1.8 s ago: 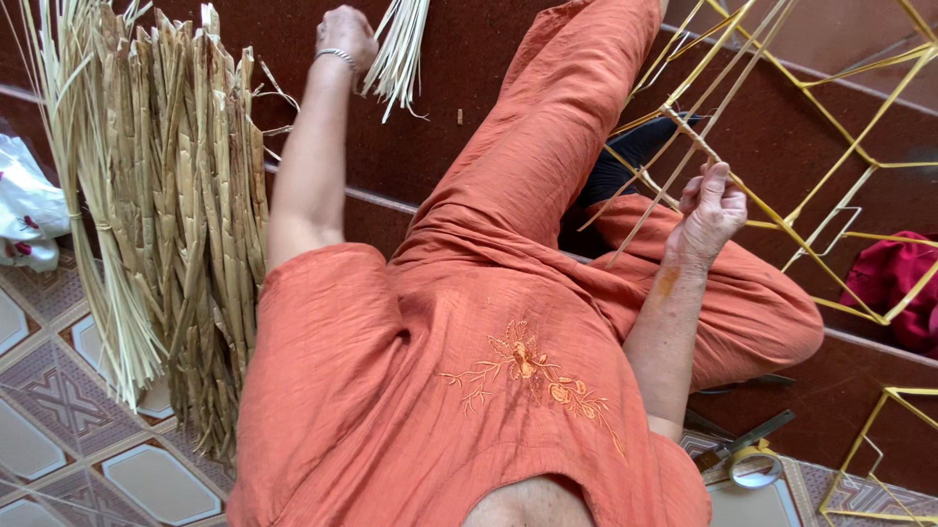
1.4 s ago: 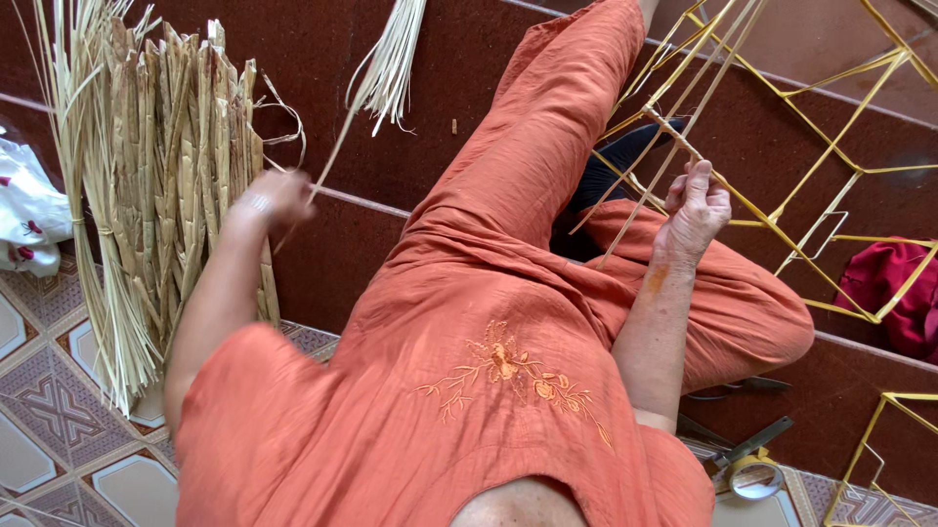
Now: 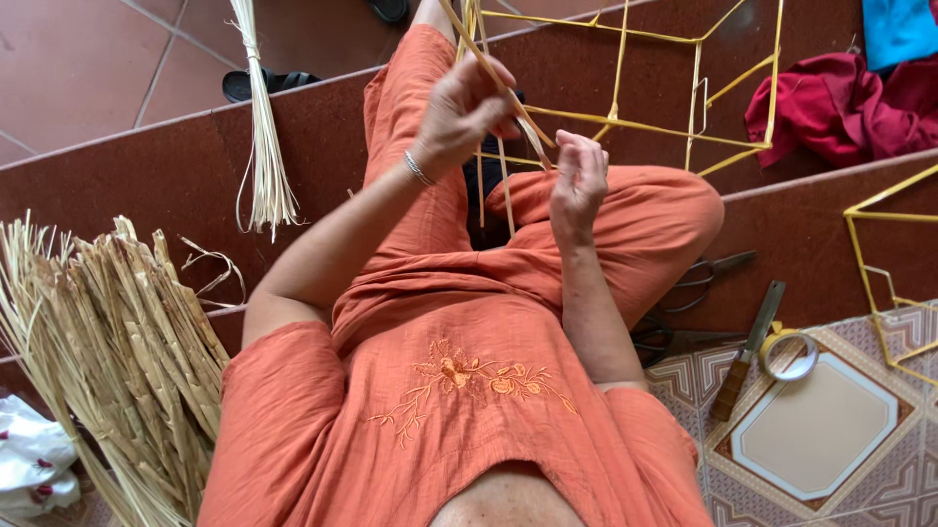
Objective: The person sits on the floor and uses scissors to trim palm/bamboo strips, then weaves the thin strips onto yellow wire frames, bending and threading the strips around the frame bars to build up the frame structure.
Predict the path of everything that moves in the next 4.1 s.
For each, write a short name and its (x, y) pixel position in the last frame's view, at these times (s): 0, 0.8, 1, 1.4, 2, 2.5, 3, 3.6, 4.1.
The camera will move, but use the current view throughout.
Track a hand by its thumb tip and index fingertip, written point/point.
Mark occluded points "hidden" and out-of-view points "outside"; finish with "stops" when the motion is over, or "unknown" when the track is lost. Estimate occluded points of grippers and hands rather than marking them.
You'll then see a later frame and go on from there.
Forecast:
long pale palm strip: (487, 66) (440, 44) (445, 35) (478, 40) (427, 145) (431, 169) (433, 228) (465, 225) (516, 204)
left hand: (508, 93)/(509, 77) (403, 17)/(406, 8) (395, 3)/(401, 2) (401, 3)/(411, 1) (502, 159)/(497, 156) (582, 181)/(580, 174) (627, 211)/(643, 195) (585, 151)/(593, 135) (564, 222)/(584, 214)
right hand: (559, 146)/(557, 137) (567, 147)/(571, 147) (558, 147)/(567, 135) (569, 144)/(563, 129) (588, 165)/(580, 163) (651, 193)/(653, 190) (635, 205)/(632, 205) (662, 175)/(658, 172) (701, 222)/(692, 221)

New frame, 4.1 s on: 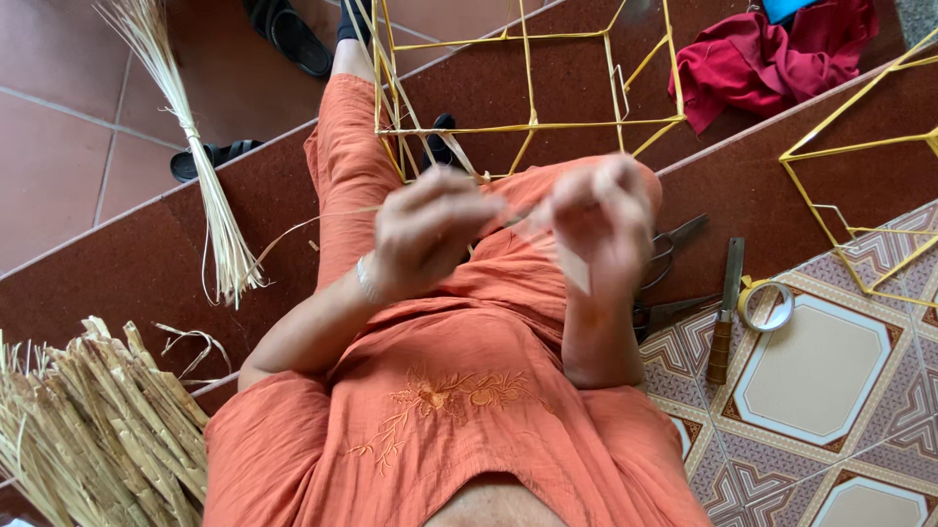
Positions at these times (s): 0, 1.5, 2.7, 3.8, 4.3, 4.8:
long pale palm strip: (440, 212) (434, 148) (512, 59) (498, 270) (446, 359) (432, 221)
thin split palm sliver: hidden (564, 90) outside (765, 124) (736, 171) (666, 167)
left hand: (487, 219)/(499, 208) (424, 148)/(420, 138) (403, 121)/(400, 114) (283, 152)/(276, 123) (369, 290)/(398, 273) (278, 246)/(280, 246)
right hand: (611, 191)/(602, 192) (723, 58)/(699, 50) (569, 20)/(562, 31) (781, 160)/(785, 144) (754, 240)/(735, 217) (700, 199)/(690, 190)

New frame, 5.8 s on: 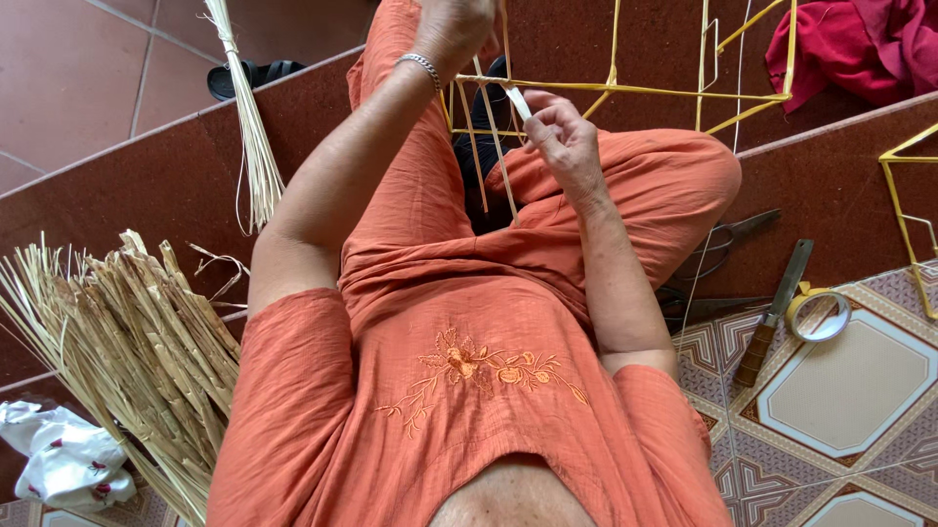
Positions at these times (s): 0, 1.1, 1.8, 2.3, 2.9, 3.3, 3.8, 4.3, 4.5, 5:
long pale palm strip: hidden (501, 38) (508, 36) (499, 33) (498, 26) (500, 33) (507, 25) (512, 12) (517, 13) (509, 11)
short tan binding strip: (520, 105) (544, 102) (529, 69) (506, 101) (488, 123) (502, 108) (525, 102) (573, 79) (520, 64) (530, 94)
right hand: (529, 120)/(525, 126) (538, 74)/(529, 77) (587, 8)/(548, 18) (500, 103)/(500, 104) (498, 107)/(492, 114) (502, 112)/(504, 119) (544, 100)/(534, 122) (582, 24)/(551, 37) (604, 41)/(570, 46) (543, 97)/(537, 115)

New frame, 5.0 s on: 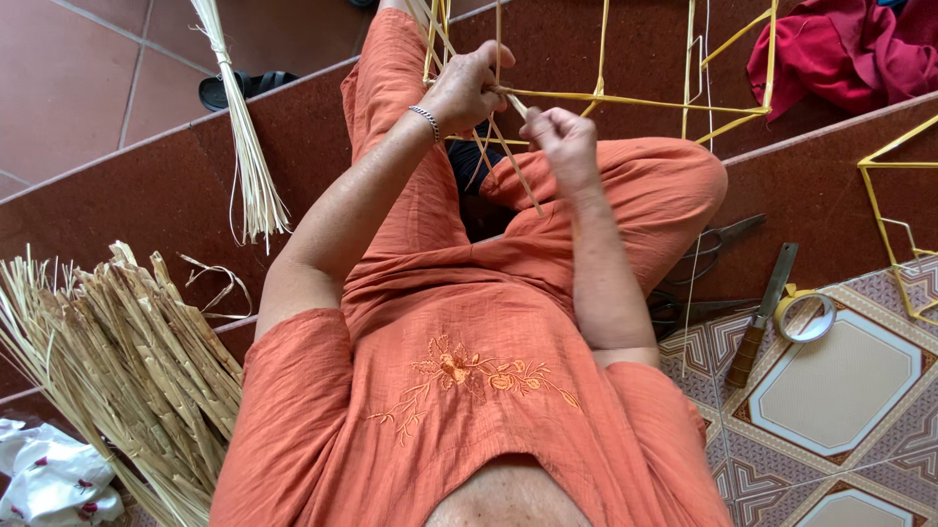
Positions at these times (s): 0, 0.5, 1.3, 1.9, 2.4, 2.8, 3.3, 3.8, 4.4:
yellow wire box frame: (602, 57) (605, 57) (604, 62) (623, 35) (621, 24) (613, 18) (601, 4) stops
long pale palm strip: (498, 32) (513, 32) outside stops
long pale palm strip: hidden hidden hidden hidden (303, 236) (295, 239) (330, 158) (349, 143) (427, 42)
short tan binding strip: (520, 108) (567, 74) (533, 110) (546, 97) (547, 89) (545, 88) (527, 93) (527, 93) hidden
left hand: (499, 98)/(504, 68) (506, 98)/(511, 83) (364, 57)/(364, 33) (285, 173)/(278, 176) (284, 201)/(288, 204) (308, 270)/(312, 263) (337, 171)/(344, 164) (306, 182)/(266, 148) (340, 157)/(328, 155)
right hand: (533, 110)/(528, 127) (590, 45)/(550, 55) (532, 108)/(534, 114) (553, 97)/(558, 112) (554, 91)/(562, 107) (560, 86)/(572, 88) (386, 220)/(374, 211) (483, 208)/(482, 208) (573, 126)/(576, 117)

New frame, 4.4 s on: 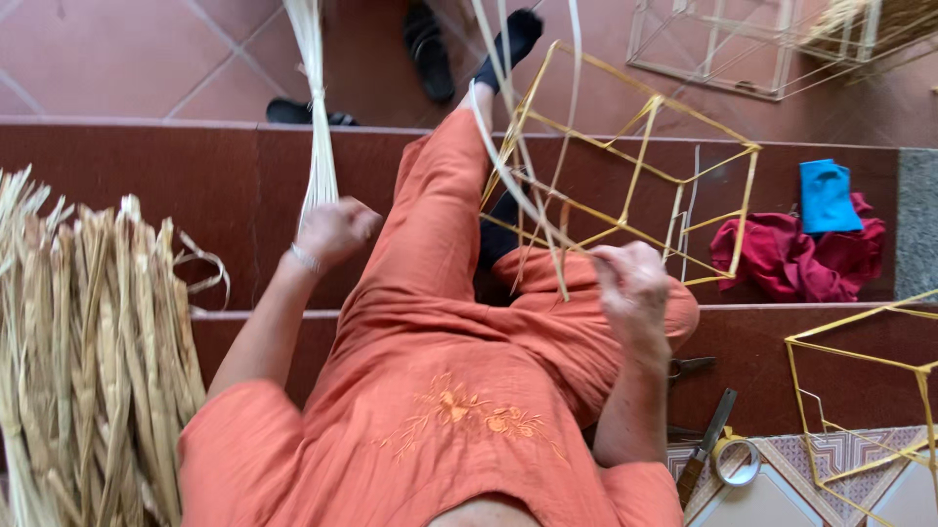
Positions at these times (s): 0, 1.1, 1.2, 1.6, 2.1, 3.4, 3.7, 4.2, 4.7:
long pale palm strip: (498, 161) (522, 241) (521, 242) (588, 249) (479, 278) (477, 274) (480, 273) (478, 275) (498, 282)
left hand: (379, 217)/(367, 211) (595, 254)/(608, 247) (602, 253)/(614, 252) (613, 260)/(616, 254) (642, 270)/(658, 256) (631, 252)/(636, 244) (633, 252)/(643, 242) (630, 249)/(638, 242) (608, 222)/(615, 210)
right hand: (590, 258)/(593, 253) (683, 255)/(686, 250) (675, 258)/(680, 252) (676, 266)/(675, 262) (657, 268)/(650, 269) (642, 253)/(634, 251) (644, 252)/(636, 249) (643, 248)/(633, 249) (644, 229)/(638, 226)

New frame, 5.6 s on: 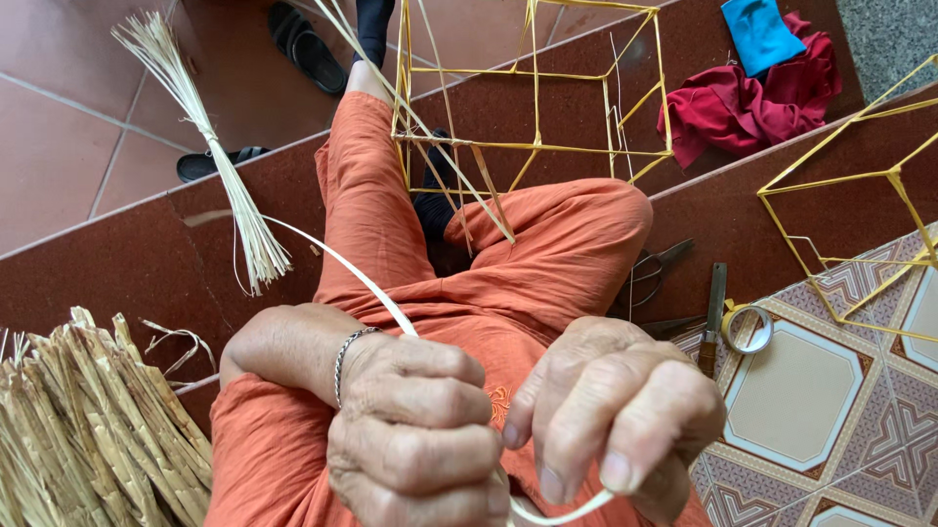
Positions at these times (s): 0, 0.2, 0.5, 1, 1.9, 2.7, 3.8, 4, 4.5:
long pale palm strip: (399, 315) (406, 323) (491, 288) (495, 207) (501, 151) (480, 150) (474, 153) (473, 150) (464, 140)
left hand: (475, 476)/(493, 489) (478, 477)/(505, 470) (477, 288)/(468, 268) (479, 201)/(474, 194) (473, 152)/(469, 145) (459, 131)/(455, 126) (452, 111)/(449, 105) (442, 115)/(440, 109) (437, 105)/(437, 102)
right hand: (634, 471)/(621, 458) (661, 480)/(652, 448) (739, 146)/(720, 158) (707, 56)/(699, 59) (563, 89)/(554, 89) (576, 60)/(571, 61) (472, 75)/(466, 76) (472, 73)/(467, 75) (476, 61)/(474, 67)

